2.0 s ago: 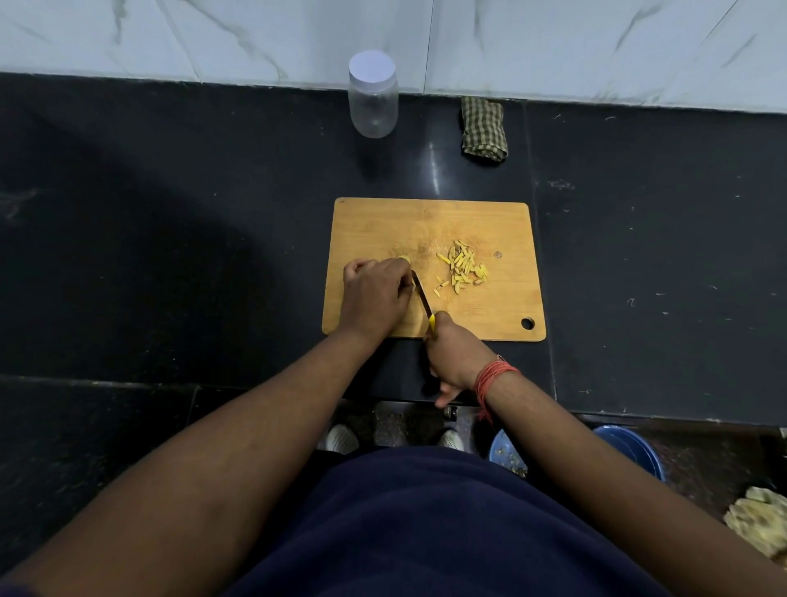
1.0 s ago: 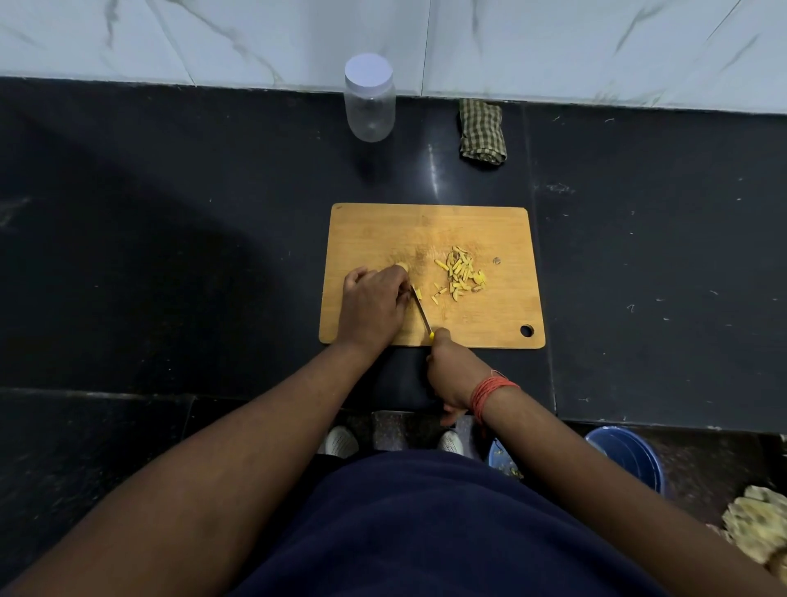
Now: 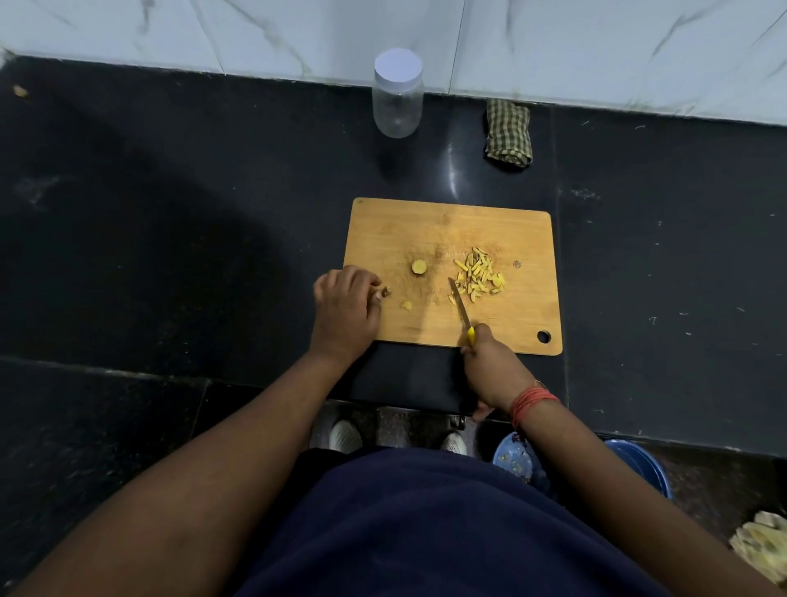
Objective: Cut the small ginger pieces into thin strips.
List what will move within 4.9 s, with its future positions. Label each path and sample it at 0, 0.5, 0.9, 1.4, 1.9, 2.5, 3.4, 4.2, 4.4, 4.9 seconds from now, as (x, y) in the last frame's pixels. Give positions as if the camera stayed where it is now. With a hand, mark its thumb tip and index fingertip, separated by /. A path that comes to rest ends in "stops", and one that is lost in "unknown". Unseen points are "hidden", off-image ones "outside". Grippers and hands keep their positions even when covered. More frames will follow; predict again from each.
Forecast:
yellow-handled knife: (470, 329) (482, 329) (472, 327) (485, 334) (469, 314) (464, 323) (452, 322) (470, 340) (458, 329) (445, 324)
small ginger piece: (382, 292) (386, 294) (417, 289) (429, 288) stops
left hand: (375, 294)/(373, 286) (383, 296)/(383, 287) (417, 290)/(409, 283) (431, 284)/(426, 279) (425, 284)/(418, 276) (421, 289)/(423, 283) stops
right hand: (473, 349)/(466, 341) (479, 345)/(473, 337) (472, 343)/(466, 328) (481, 351)/(480, 350) (465, 327)/(464, 325) (469, 344)/(463, 335) (453, 337)/(447, 336) (469, 361)/(466, 343) (459, 348)/(456, 342) (453, 355)/(441, 342)

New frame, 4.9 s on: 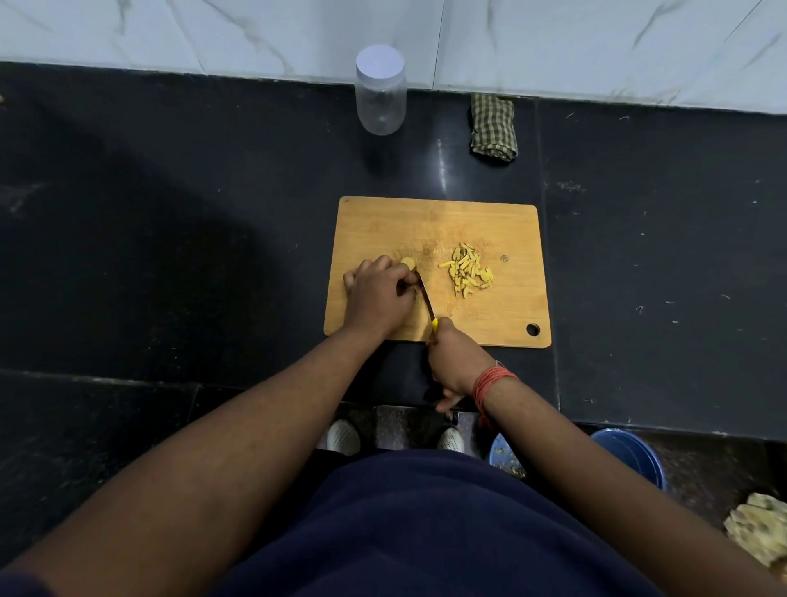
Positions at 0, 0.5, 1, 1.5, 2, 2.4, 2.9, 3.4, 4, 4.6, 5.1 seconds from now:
yellow-handled knife: (434, 320) (451, 351) (459, 328) (465, 329) (444, 316) (452, 321) (441, 329) (433, 327) (447, 342) (457, 328) (468, 313)
small ginger piece: (416, 288) (417, 288) (385, 287) (395, 304) (416, 291) (415, 289) (416, 290) (412, 290) (414, 290) hidden hidden
left hand: (413, 283)/(412, 281) (415, 282)/(413, 279) (384, 285)/(385, 282) (397, 304)/(391, 297) (409, 287)/(403, 283) (414, 292)/(412, 280) (410, 290)/(410, 285) (412, 286)/(410, 283) (406, 288)/(408, 286) (401, 268)/(405, 246) (417, 267)/(406, 253)
right hand: (442, 350)/(431, 338) (459, 375)/(455, 369) (458, 347)/(453, 341) (462, 346)/(458, 340) (446, 334)/(441, 330) (451, 340)/(444, 332) (438, 345)/(436, 341) (439, 353)/(432, 341) (446, 358)/(445, 343) (456, 346)/(454, 336) (468, 329)/(460, 314)

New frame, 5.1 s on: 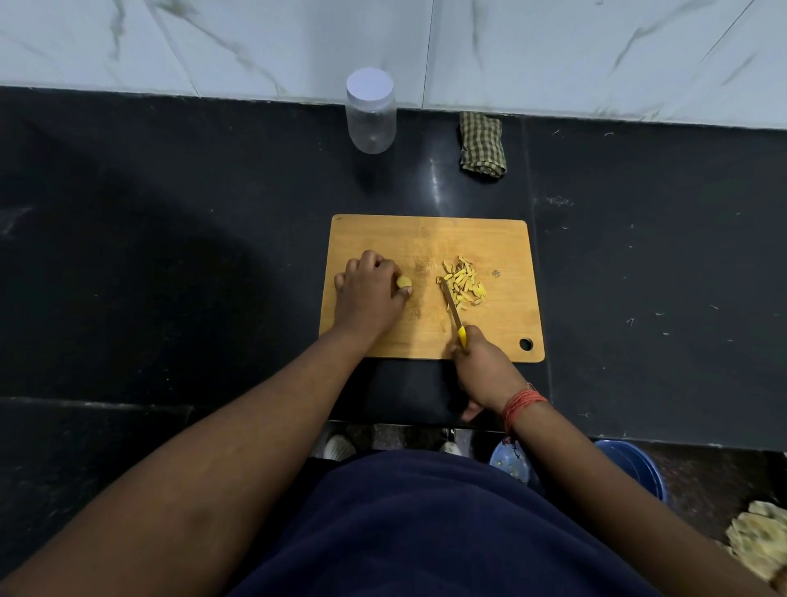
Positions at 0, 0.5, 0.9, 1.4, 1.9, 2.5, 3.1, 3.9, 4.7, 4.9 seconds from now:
yellow-handled knife: (461, 329) (436, 313) (429, 309) (446, 339) (429, 310) (444, 342) (427, 311) (442, 325) (427, 318) (427, 317)
left hand: (409, 284)/(398, 270) (406, 287)/(406, 279) (403, 287)/(406, 276) (403, 286)/(406, 271) (404, 286)/(405, 269) (405, 287)/(406, 270) (404, 288)/(403, 269) (405, 287)/(402, 265) (398, 280)/(395, 256) (398, 279)/(394, 252)
right hand: (461, 345)/(453, 330) (434, 330)/(430, 314) (435, 331)/(425, 316) (456, 361)/(451, 346) (436, 330)/(425, 318) (452, 362)/(448, 342) (436, 331)/(422, 314) (446, 347)/(436, 329) (437, 339)/(423, 321) (436, 335)/(423, 316)

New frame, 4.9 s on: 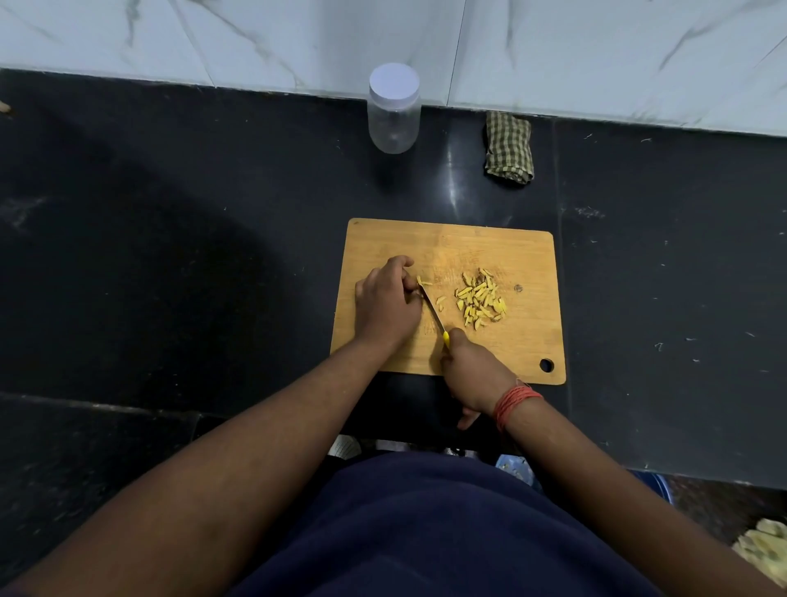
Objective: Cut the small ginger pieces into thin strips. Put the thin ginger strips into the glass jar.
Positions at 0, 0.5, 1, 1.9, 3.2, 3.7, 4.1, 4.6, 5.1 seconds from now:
yellow-handled knife: (445, 334) (442, 327) (461, 358) (451, 348) (521, 340) (550, 366) (575, 377) (622, 371) (615, 329)
left hand: (416, 290)/(413, 262) (415, 292)/(413, 260) (414, 291)/(414, 260) (410, 296)/(408, 273) (461, 313)/(453, 279) (483, 320)/(475, 285) (538, 289)/(530, 300) (526, 285)/(521, 296) (509, 308)/(506, 277)
right hand: (454, 354)/(440, 332) (446, 342)/(437, 329) (468, 381)/(464, 367) (450, 363)/(447, 355) (507, 351)/(507, 349) (537, 368)/(546, 377) (557, 382)/(568, 387) (605, 376)/(614, 382) (612, 351)/(621, 347)

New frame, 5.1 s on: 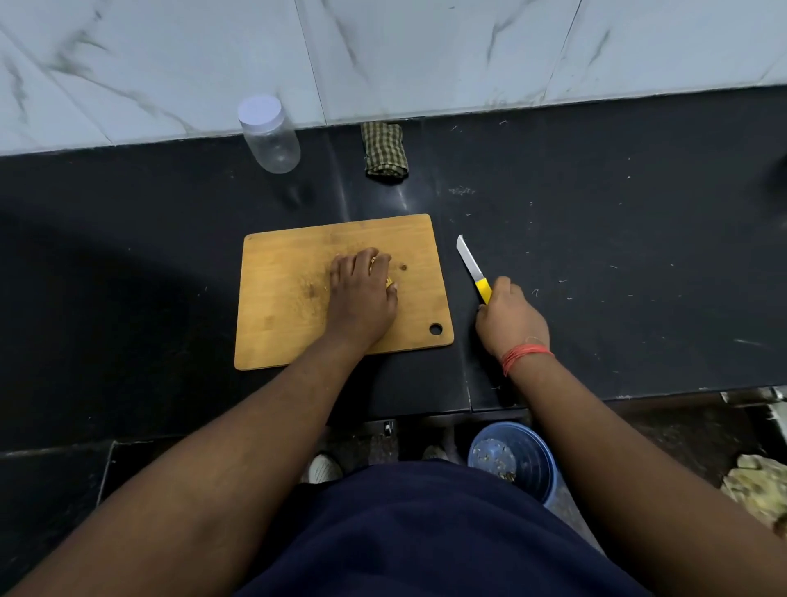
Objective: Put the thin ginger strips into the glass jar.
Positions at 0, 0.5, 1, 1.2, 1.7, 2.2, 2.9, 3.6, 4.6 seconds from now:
yellow-handled knife: (482, 282) (450, 259) (381, 241) stops
clear glass jar: (272, 144) (272, 144) (272, 144) (272, 144) (268, 148) (260, 180) (319, 238) (311, 246) (254, 267)
white jar lid: (259, 112) (259, 112) (259, 112) (259, 112) (252, 114) (251, 144) (317, 198) (304, 205) (293, 233)
left hand: (391, 284)/(384, 257) (374, 270)/(352, 230) (292, 235)/(262, 198) (249, 220)/(213, 187) (201, 230)/(163, 198) (237, 233)/(191, 195) (326, 255)/(293, 200) (321, 258)/(288, 202) (270, 283)/(223, 247)
right hand: (490, 304)/(498, 299) (460, 288)/(477, 277) (326, 230)/(347, 195) (279, 193)/(298, 155) (243, 127)/(255, 106) (235, 161)/(253, 130) (295, 197)/(320, 184) (303, 209)/(293, 181) (296, 252)/(314, 231)

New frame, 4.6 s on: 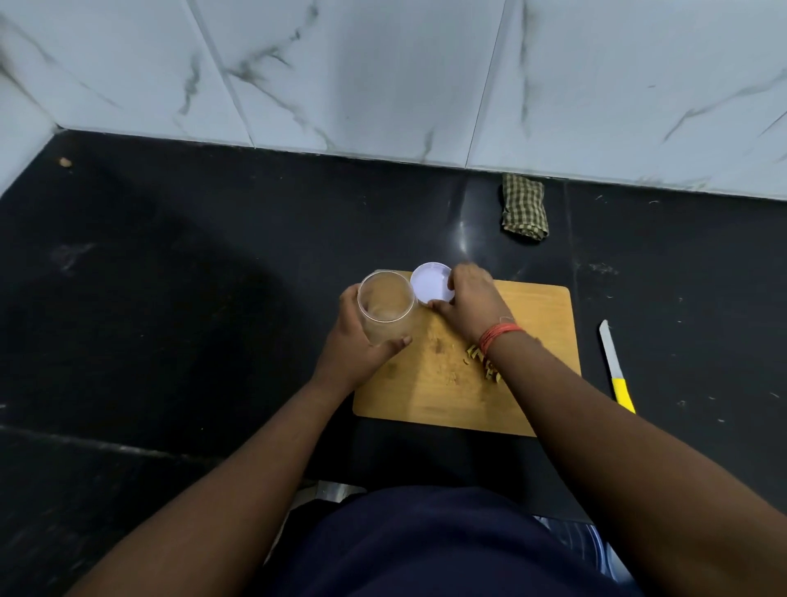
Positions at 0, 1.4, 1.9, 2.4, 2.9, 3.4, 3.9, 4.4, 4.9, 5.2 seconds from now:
pile of thin ginger strips: (484, 361) (483, 349) (460, 282) (384, 298) (395, 310) stops
left hand: (412, 337)/(368, 287) (420, 337)/(383, 286) (418, 338)/(381, 285) (419, 340)/(381, 280) stops
right hand: (430, 302)/(450, 283) (497, 347)/(490, 335) (452, 290)/(446, 275) (395, 298)/(373, 282) (489, 329)/(484, 313) (487, 352)/(475, 328) (492, 345)/(481, 340) (425, 277)/(414, 272) (494, 304)/(484, 299) (496, 371)/(507, 350)

